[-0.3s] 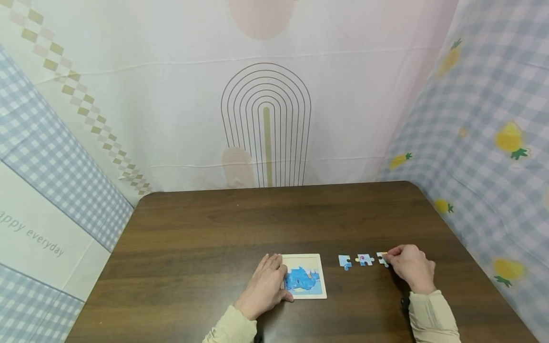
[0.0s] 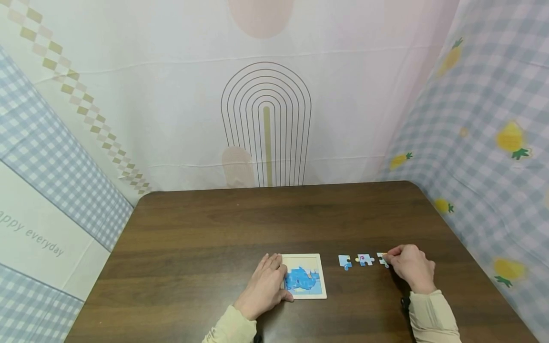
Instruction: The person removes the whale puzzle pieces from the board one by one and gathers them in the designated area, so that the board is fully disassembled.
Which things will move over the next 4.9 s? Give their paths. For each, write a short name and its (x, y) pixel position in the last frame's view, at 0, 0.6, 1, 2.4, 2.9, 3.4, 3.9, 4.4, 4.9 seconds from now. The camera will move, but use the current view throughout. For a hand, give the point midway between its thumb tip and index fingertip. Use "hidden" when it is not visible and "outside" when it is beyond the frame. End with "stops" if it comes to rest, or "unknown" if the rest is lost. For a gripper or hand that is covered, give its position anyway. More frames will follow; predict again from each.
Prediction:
right hand: (388, 257) (390, 250) (384, 248) (323, 260) (309, 265) (299, 269) (296, 272) stops

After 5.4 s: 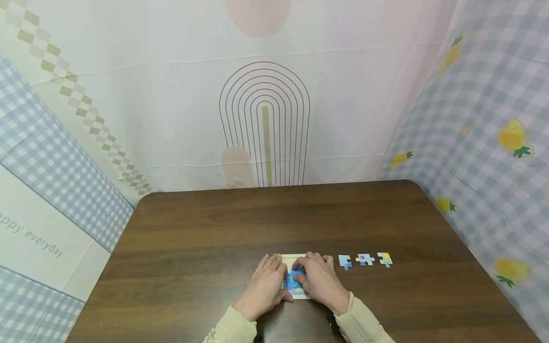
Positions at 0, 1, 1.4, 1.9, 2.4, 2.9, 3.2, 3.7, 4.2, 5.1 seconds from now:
blue whale puzzle edge piece: (292, 278) (292, 278) (293, 276) (292, 276) (292, 274) (292, 272) (294, 268) (334, 267) (348, 278) (347, 279)
right hand: (295, 273) (291, 275) (291, 275) (293, 275) (296, 275) (291, 271) (297, 266) (338, 266) (353, 275) (353, 278)

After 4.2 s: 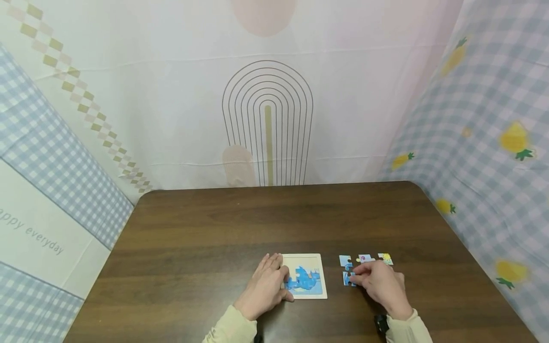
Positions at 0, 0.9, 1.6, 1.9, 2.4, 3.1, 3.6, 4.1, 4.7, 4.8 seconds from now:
right hand: (353, 276) (354, 278) (354, 279) (354, 280) (355, 280) (333, 271) (303, 271) stops

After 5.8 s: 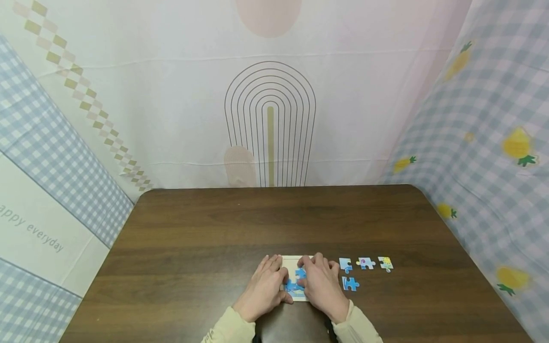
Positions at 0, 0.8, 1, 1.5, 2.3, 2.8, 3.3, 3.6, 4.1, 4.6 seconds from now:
blue whale-body puzzle piece with two tabs: (301, 275) (301, 276) (301, 276) (305, 274) (350, 268) (376, 276) (370, 283) stops
right hand: (301, 274) (303, 274) (304, 274) (304, 272) (349, 263) (373, 271) (368, 279) (370, 282) stops

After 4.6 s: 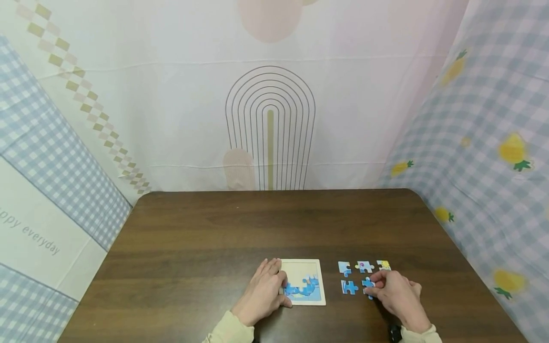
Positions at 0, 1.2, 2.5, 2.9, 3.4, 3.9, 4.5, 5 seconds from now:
right hand: (369, 287) (362, 275) (309, 280) stops

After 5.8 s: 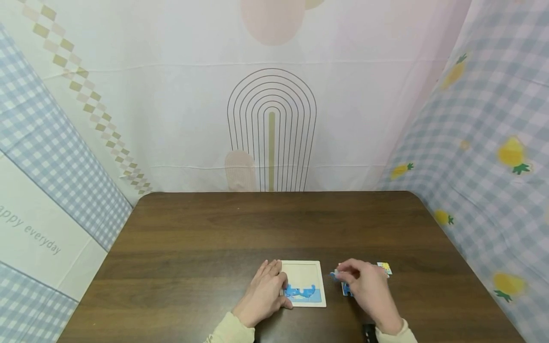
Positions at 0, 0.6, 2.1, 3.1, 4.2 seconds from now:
light blue whale-tail puzzle piece: (339, 274) (397, 294) (390, 291) (389, 291) (392, 295)
right hand: (339, 273) (394, 287) (391, 287) (391, 285) (303, 280)

